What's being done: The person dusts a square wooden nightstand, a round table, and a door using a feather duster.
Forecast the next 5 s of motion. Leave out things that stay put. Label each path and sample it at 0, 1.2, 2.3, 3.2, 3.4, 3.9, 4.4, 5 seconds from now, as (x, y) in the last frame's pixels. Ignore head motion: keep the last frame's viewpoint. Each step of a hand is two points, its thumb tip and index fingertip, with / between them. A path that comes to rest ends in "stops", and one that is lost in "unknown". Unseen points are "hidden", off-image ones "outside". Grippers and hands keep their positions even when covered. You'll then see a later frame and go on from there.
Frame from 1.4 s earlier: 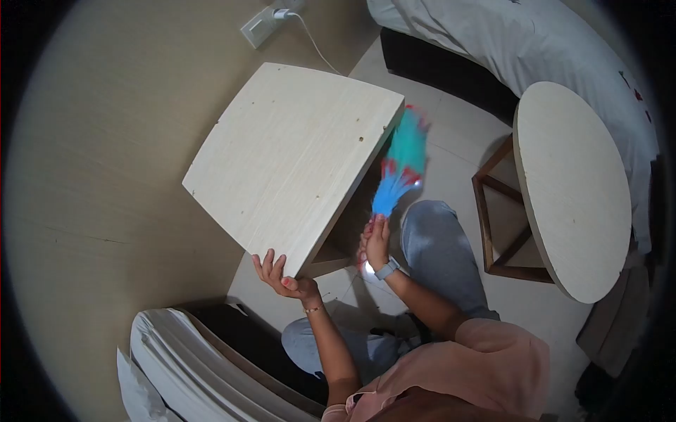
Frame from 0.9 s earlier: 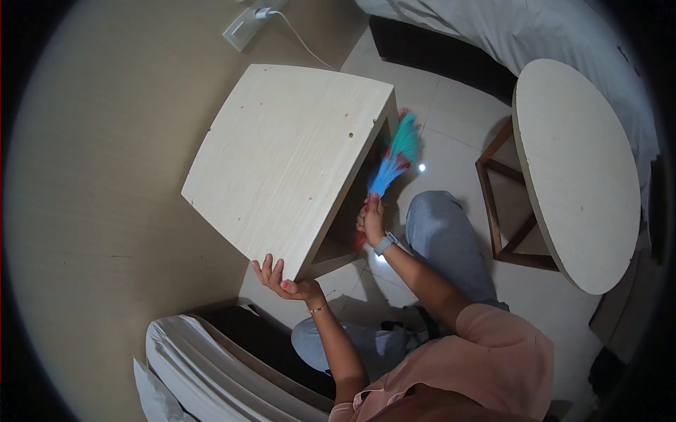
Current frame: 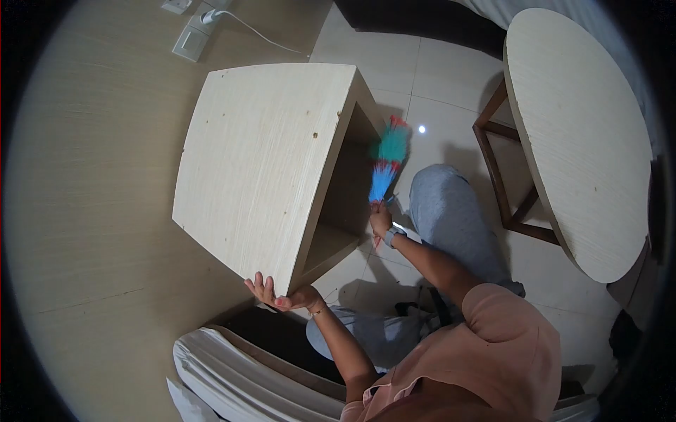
teal, blue and red feather duster: (387, 167) (339, 246) (361, 232) (368, 228) (365, 236) (363, 227) (376, 212) (395, 129)
left hand: (276, 302)/(266, 276) (281, 300)/(272, 274) (308, 275)/(308, 270) (322, 279)/(322, 275) (322, 278)/(322, 274) (323, 277)/(322, 273) (325, 276)/(325, 271) (327, 272)/(327, 271)
right hand: (374, 198)/(373, 204) (358, 236)/(350, 230) (369, 193)/(365, 188) (380, 198)/(370, 188) (376, 212)/(368, 198) (372, 203)/(368, 192) (388, 188)/(388, 177) (416, 102)/(416, 96)

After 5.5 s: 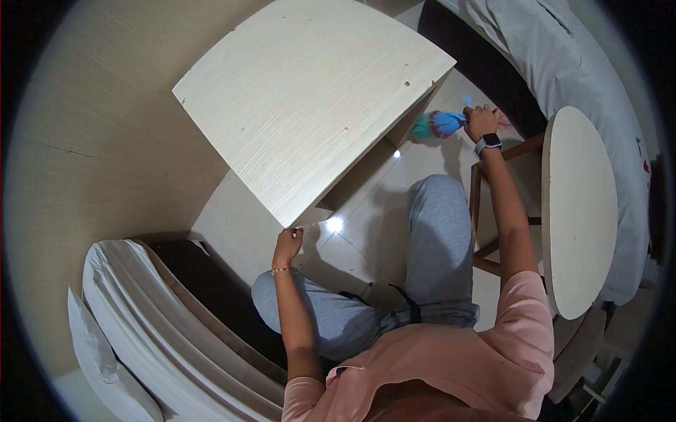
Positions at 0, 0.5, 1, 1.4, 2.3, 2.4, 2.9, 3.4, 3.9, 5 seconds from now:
teal, blue and red feather duster: (439, 124) (476, 21) (278, 82) (266, 79) (590, 234) (599, 257) (569, 271) (542, 290) (547, 324) hidden
round wooden table: (581, 211) (581, 211) (581, 211) (581, 211) (581, 211) (575, 212) (549, 231) (484, 263) (483, 268) (483, 268)
left hand: (300, 227)/(298, 229) (300, 230)/(294, 233) (303, 227)/(297, 219) (340, 274)/(343, 268) (514, 301)/(505, 296) (558, 271)/(535, 260) (519, 284)/(493, 277) (360, 273)/(338, 275) (431, 414)/(422, 395) unknown
right hand: (467, 121)/(467, 114) (500, 74)/(505, 55) (358, 78)/(343, 58) (358, 80)/(336, 59) (596, 283)/(597, 272) (595, 305)/(597, 300) (570, 326)/(571, 317) (555, 346)/(554, 334) (553, 347)/(574, 317) unknown

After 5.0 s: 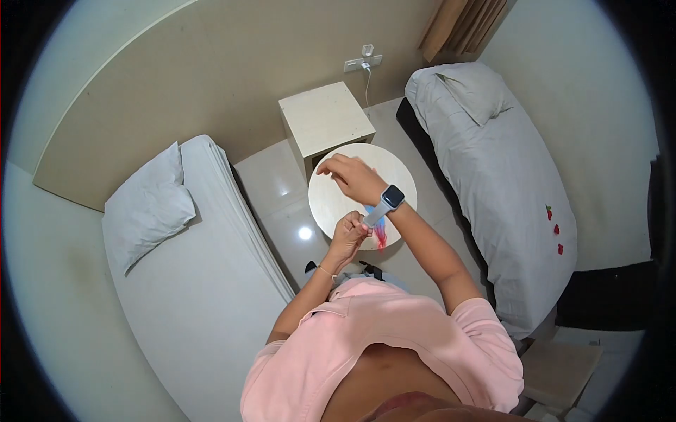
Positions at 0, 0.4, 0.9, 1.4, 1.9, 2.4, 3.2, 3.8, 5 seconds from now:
teal, blue and red feather duster: (379, 224) (379, 224) (379, 224) (379, 224) (379, 224) (379, 224) (376, 196) (378, 188) (357, 177)
left hand: (364, 225)/(358, 225) (367, 233)/(372, 232) (373, 223)/(375, 239) (391, 230)/(384, 231) (417, 249)/(406, 243) (460, 259)/(454, 214) (347, 266)/(344, 265) (326, 224)/(313, 223) (338, 222)/(334, 191)
right hand: (337, 175)/(325, 171) (336, 184)/(331, 183) (333, 189)/(327, 187) (341, 176)/(333, 174) (507, 178)/(510, 184) (537, 195)/(537, 199) (381, 233)/(378, 235) (373, 213)/(381, 207) (380, 192)/(378, 180)

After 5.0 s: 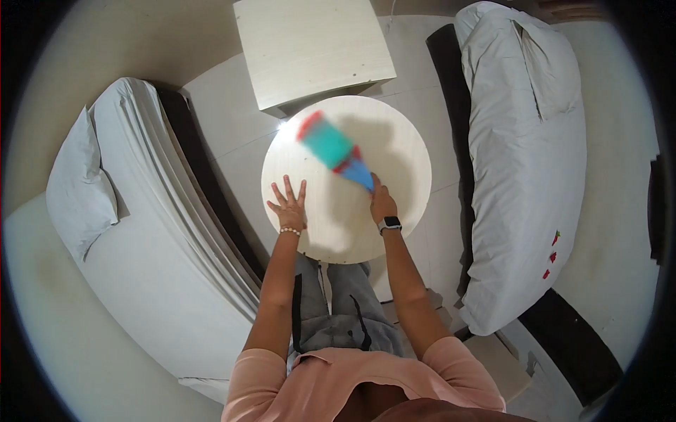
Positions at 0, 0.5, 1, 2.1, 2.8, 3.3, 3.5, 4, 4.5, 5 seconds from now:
teal, blue and red feather duster: (346, 160) (394, 179) (350, 200) stops
round wooden table: (346, 179) (346, 179) (346, 179) (346, 179) (346, 179) (346, 179) (346, 179) (342, 178) (322, 192) (251, 176)
square wooden nightstand: (314, 44) (314, 44) (314, 44) (314, 44) (379, 55) (377, 57) (376, 49) stops
left hand: (304, 228)/(303, 180) (305, 229)/(301, 178) (304, 228)/(301, 174) (373, 110)/(352, 102) stops
right hand: (376, 194)/(379, 174) (421, 209)/(417, 191) (393, 171)/(393, 157) (392, 74)/(380, 73) (442, 93)/(432, 92) (446, 105)/(433, 104) (446, 114)/(432, 122) (414, 155)/(420, 149) (405, 175)/(405, 173) (316, 125)/(316, 126)

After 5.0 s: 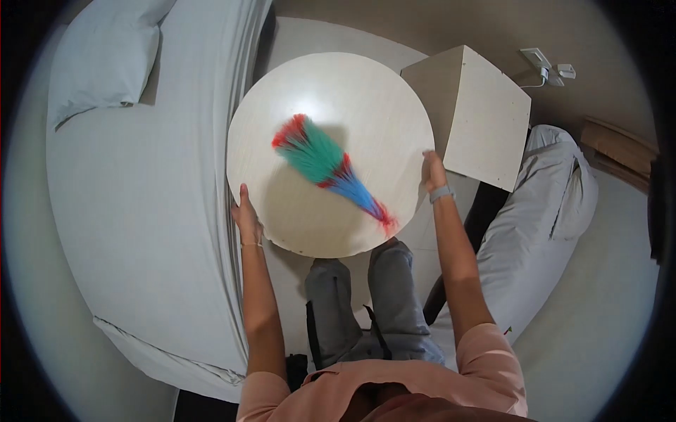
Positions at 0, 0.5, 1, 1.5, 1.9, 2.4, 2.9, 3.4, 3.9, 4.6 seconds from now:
teal, blue and red feather duster: (336, 173) (336, 173) (336, 173) (405, 53) (405, 40) (312, 65) (360, 80) (316, 146) (379, 78) (353, 47)
round wooden table: (331, 155) (356, 79) (376, 52) (355, 56) (347, 65) (357, 57) stops
left hand: (244, 186)/(238, 192) (276, 127)/(276, 134) (275, 73)/(274, 103) (262, 81)/(256, 103) (252, 102)/(252, 120) (263, 81)/(275, 92) (238, 69)/(263, 86) (234, 84)/(257, 91) (259, 92)/(273, 101) (325, 85)/(300, 50)
right hand: (425, 152)/(419, 151) (438, 48)/(433, 54) (446, 48)/(458, 44) (396, 67)/(403, 61) (381, 45)/(386, 51) (338, 52)/(347, 57) (337, 92)/(347, 96) (360, 133)/(362, 127) (396, 88)/(395, 92) (393, 61)/(394, 62)

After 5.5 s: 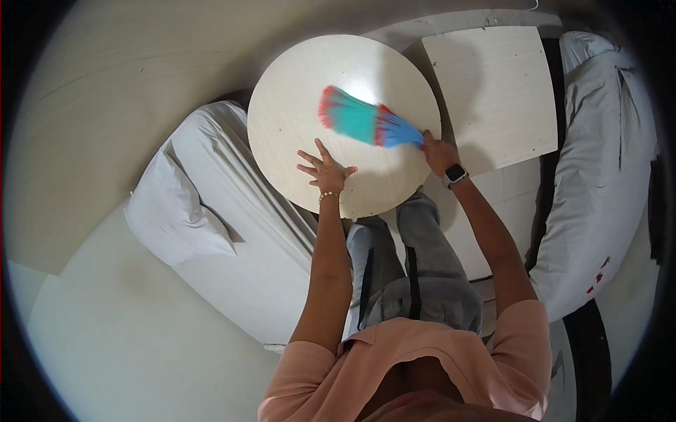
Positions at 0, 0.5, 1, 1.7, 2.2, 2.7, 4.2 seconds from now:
teal, blue and red feather duster: (381, 124) (361, 106) (310, 133) (383, 167) (396, 198) (421, 193) (392, 77)
left hand: (357, 172)/(316, 140) (347, 171)/(315, 152) (317, 223)/(300, 204) (295, 209)/(280, 197) (349, 180)/(332, 160) (384, 193)/(351, 155) (386, 195)/(349, 154)
right hand: (424, 142)/(429, 138) (378, 146)/(385, 141) (338, 163)/(343, 157) (395, 204)/(401, 195) (418, 225)/(424, 221) (443, 218)/(449, 211) (404, 121)/(408, 120)

